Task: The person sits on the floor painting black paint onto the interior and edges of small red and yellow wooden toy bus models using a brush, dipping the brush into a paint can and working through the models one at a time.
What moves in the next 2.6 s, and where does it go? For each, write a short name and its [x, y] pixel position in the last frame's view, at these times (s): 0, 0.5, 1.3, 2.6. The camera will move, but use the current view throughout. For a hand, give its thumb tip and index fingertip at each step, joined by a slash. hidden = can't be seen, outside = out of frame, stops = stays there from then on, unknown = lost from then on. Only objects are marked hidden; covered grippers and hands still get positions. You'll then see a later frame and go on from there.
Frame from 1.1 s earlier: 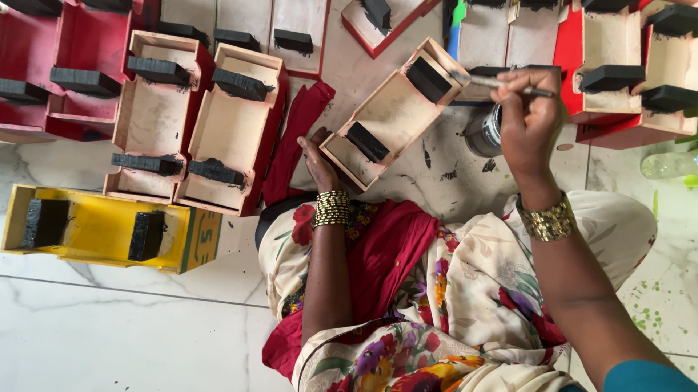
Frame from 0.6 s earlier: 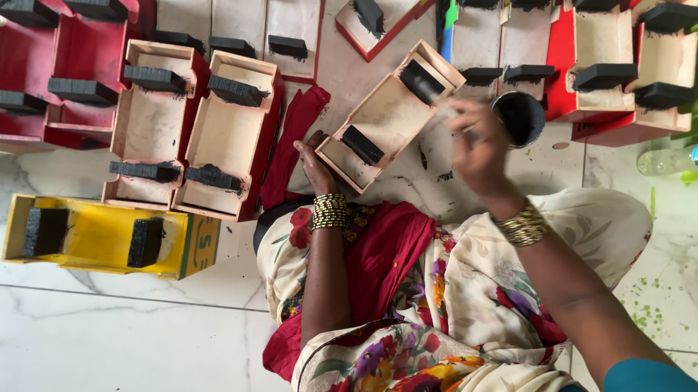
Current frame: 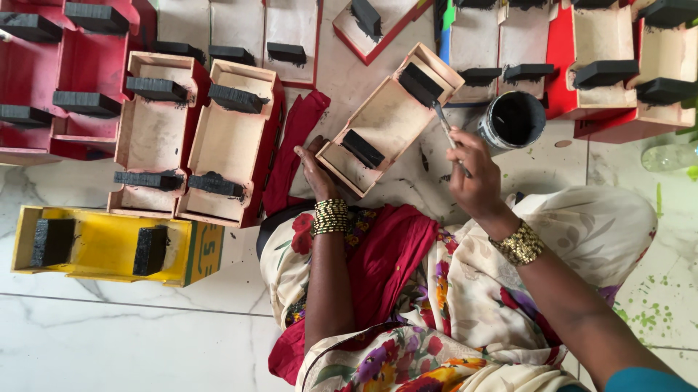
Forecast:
red wooden toy bus: [389, 120] [387, 121] [400, 125] [396, 135]
thin paintbrush: [450, 136] [473, 124] [536, 149] [556, 160]
left hand: [294, 146]/[320, 135] [294, 145]/[307, 138] [354, 171]/[341, 164] [320, 164]/[313, 161]
right hand: [452, 150]/[450, 150] [481, 129]/[484, 131] [539, 152]/[549, 153] [566, 167]/[577, 167]

